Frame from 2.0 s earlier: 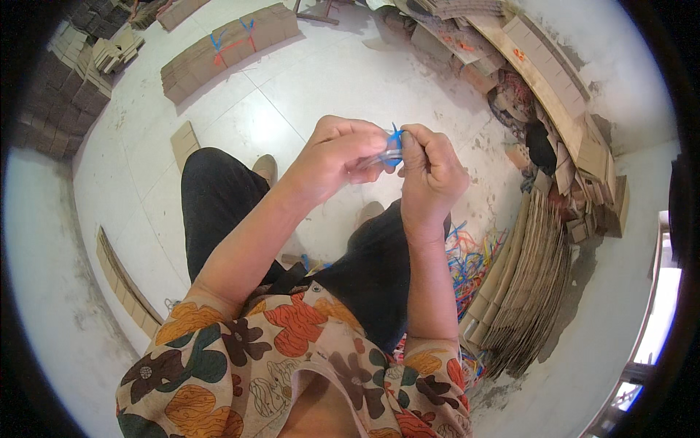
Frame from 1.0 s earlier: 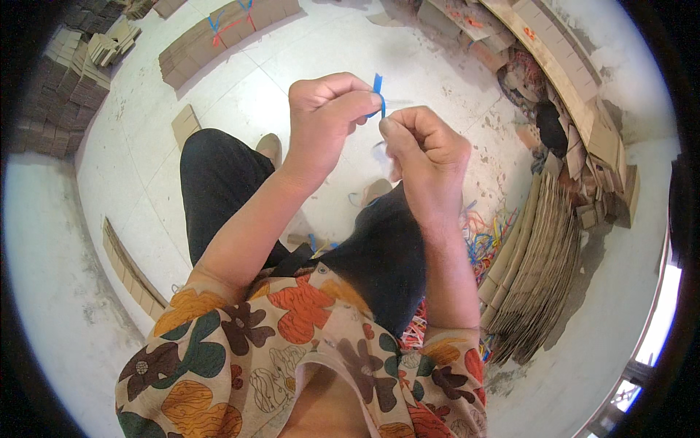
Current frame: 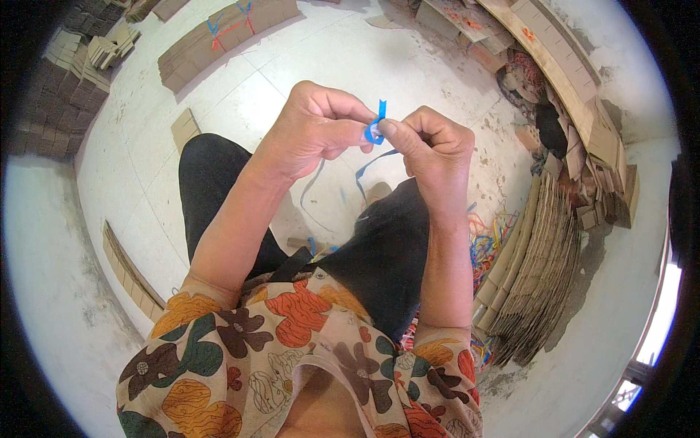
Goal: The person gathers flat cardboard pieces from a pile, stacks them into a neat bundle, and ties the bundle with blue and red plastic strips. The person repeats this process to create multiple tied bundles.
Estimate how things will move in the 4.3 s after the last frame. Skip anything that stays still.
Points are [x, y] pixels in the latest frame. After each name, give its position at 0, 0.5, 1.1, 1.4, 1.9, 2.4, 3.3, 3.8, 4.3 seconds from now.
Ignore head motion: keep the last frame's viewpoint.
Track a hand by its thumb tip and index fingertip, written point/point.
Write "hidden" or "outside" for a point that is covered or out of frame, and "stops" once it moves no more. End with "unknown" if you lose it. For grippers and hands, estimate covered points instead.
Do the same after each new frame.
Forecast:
blue and white plastic strip: [374, 134] [273, 132] [258, 169] [258, 129] [353, 125] [355, 139] stops
blue plastic strip: hidden hidden hidden hidden hidden [462, 225] [433, 166] [379, 124] [362, 132]
blue plastic strip: hidden hidden hidden hidden [453, 193] [453, 193] [453, 193] [451, 198] [520, 216]
left hand: [367, 133]/[378, 125] [329, 143]/[327, 147] [297, 171]/[292, 167] [261, 108]/[273, 106] [299, 78]/[297, 79] [294, 111]/[304, 98] [442, 133]/[444, 142] [387, 86]/[391, 106] [376, 100]/[374, 105]
right hand: [384, 127]/[401, 145] [353, 160]/[365, 164] [374, 185]/[388, 193] [396, 156]/[397, 156] [459, 148]/[457, 140] [444, 232]/[447, 239] [441, 183]/[437, 182] [453, 208]/[458, 202] [540, 208]/[542, 207]

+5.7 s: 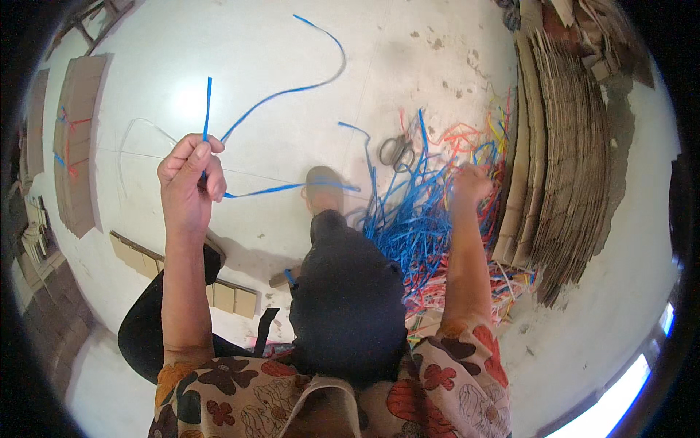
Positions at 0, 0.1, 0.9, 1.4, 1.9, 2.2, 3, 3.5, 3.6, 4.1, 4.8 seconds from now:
blue plastic strip: [224, 195] [193, 199] [93, 348] [97, 338] [93, 333] [104, 349] [110, 344] [118, 355] [118, 355] [118, 349] [112, 359]
red plastic strip: hidden [495, 168] [156, 340] [132, 345] [87, 315] [84, 318] [79, 301] [83, 306] [80, 301] [79, 293] [122, 355]
left hand: [202, 147]/[216, 150] [181, 155]/[193, 142] [71, 282]/[75, 268] [69, 278]/[71, 252] [65, 260]/[75, 259] [84, 274]/[97, 281] [82, 289]/[92, 282] [97, 303]/[107, 297] [95, 295]/[104, 290] [90, 262]/[101, 267] [74, 294]/[82, 292]
right hand: [464, 161]/[463, 158] [482, 159]/[488, 147] [87, 246]/[95, 251] [92, 269]/[102, 271] [107, 296]/[100, 291] [86, 289]/[78, 291] [84, 257]/[79, 255] [85, 251]/[93, 252] [90, 251]/[99, 257] [89, 276]/[92, 274] [69, 289]/[98, 295]

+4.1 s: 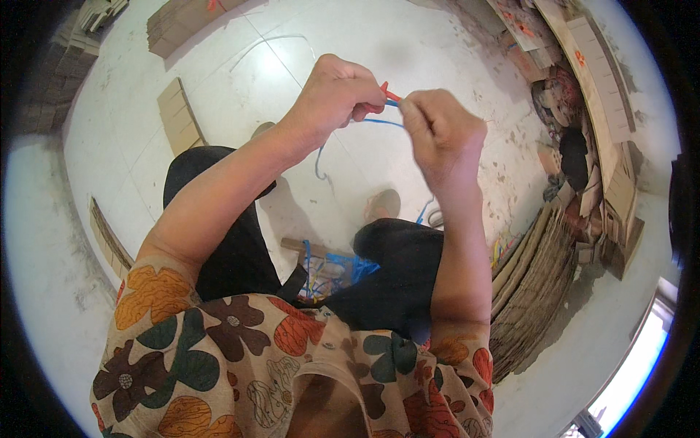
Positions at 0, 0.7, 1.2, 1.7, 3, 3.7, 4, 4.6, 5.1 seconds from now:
blue plastic strip: [322, 148] [352, 149] [330, 146] [333, 145] [335, 70] [351, 75] [349, 69] stops
red plastic strip: [392, 95] [383, 160] [380, 105] [387, 107] [419, 118] [432, 122] [428, 105] [439, 120] [439, 120]
left hand: [382, 94]/[380, 105] [379, 86]/[384, 96] [358, 106]/[387, 108] [385, 104]/[392, 112] [286, 40]/[285, 38] [300, 44]/[306, 40] [290, 49]/[308, 39] [389, 188]/[412, 188] [570, 236]/[588, 242]
right hand: [412, 107]/[412, 109] [398, 85]/[406, 119] [392, 98]/[419, 129] [394, 105]/[423, 132] [435, 132]/[438, 133] [445, 133]/[447, 134] [436, 124]/[443, 113] [407, 291]/[428, 283] [449, 245]/[441, 252]

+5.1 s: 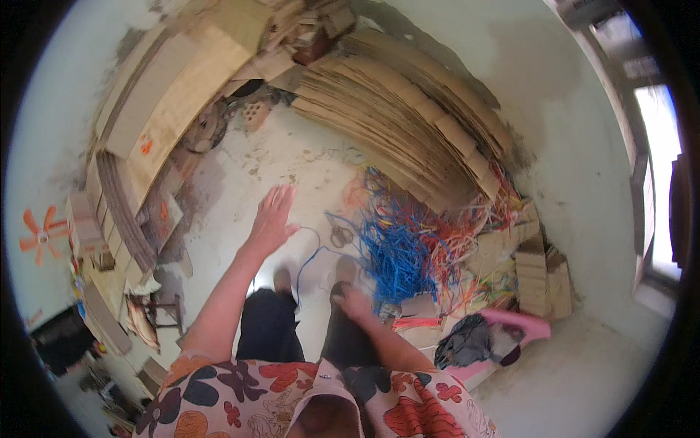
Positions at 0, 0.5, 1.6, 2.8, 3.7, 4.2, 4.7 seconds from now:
stack of flat cardboard pieces: [383, 126] [383, 126] [397, 149] [402, 147] [381, 146] [389, 174] [443, 202]
left hand: [295, 228]/[292, 189] [378, 122]/[406, 93] [395, 104]/[414, 91] [393, 127]/[426, 110] [385, 94]/[401, 80] [356, 137]/[385, 120] [382, 186]/[401, 143]
right hand: [336, 296]/[345, 290] [380, 208]/[365, 206] [378, 173]/[372, 171] [404, 169]/[407, 158] [387, 173]/[386, 164] [381, 192]/[377, 184] [419, 228]/[409, 221]

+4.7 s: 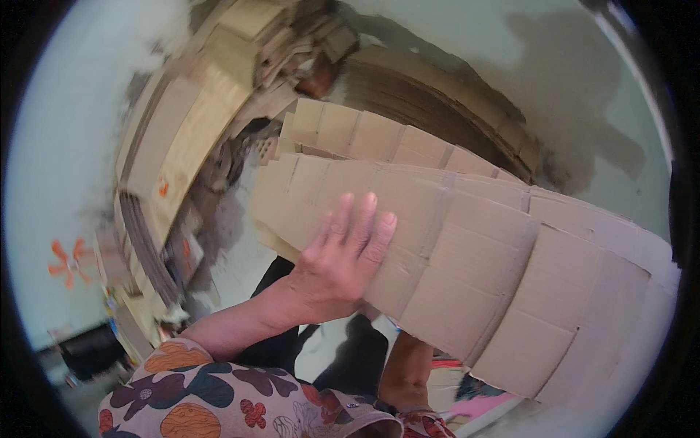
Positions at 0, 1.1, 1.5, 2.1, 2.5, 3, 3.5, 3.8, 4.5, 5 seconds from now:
stack of flat cardboard pieces: [459, 252] [224, 332] [268, 359] [304, 348] [299, 351] [302, 351] [308, 351] [309, 349] [301, 359] [303, 359]
left hand: [367, 265]/[385, 217] [249, 383]/[226, 374] [279, 389]/[268, 382] [302, 363]/[290, 367] [301, 361]/[288, 364] [300, 365]/[289, 363] [308, 365]/[292, 369] [308, 367]/[292, 370] [303, 372]/[293, 372] [301, 374]/[295, 372]
right hand: [440, 269]/[430, 260] [246, 310]/[250, 311] [266, 329]/[271, 330] [295, 325]/[299, 314] [303, 342]/[292, 328] [310, 362]/[300, 347] [314, 328]/[306, 320] [308, 338]/[307, 328] [306, 367]/[292, 353] [307, 376]/[294, 375]

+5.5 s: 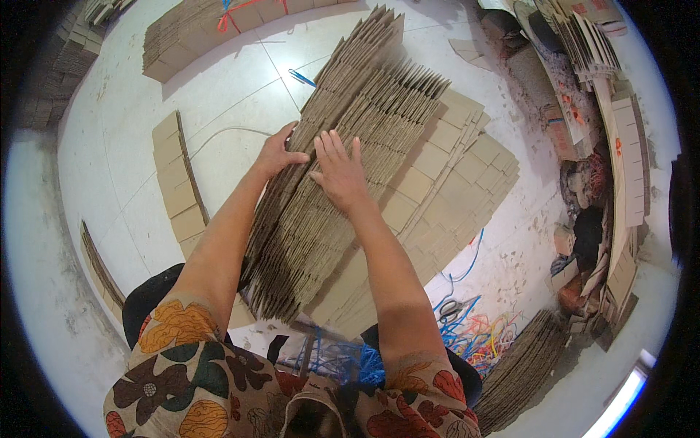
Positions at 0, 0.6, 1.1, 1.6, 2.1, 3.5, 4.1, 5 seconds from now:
stack of flat cardboard pieces: [345, 186] [337, 186] [350, 195] [348, 196] [349, 190] [353, 192] [364, 194] [349, 192]
left hand: [305, 157]/[296, 122] [286, 187]/[274, 148] [301, 196]/[274, 153] [303, 197]/[277, 148] [302, 196]/[284, 150] [308, 201]/[296, 157] [311, 202]/[299, 157] [297, 158]/[300, 164]
right hand: [311, 173]/[319, 140] [310, 169]/[317, 141] [404, 211]/[427, 211] [384, 194]/[404, 197] [383, 190]/[405, 189] [393, 200]/[420, 197] [359, 180]/[391, 155] [419, 193]/[396, 184]

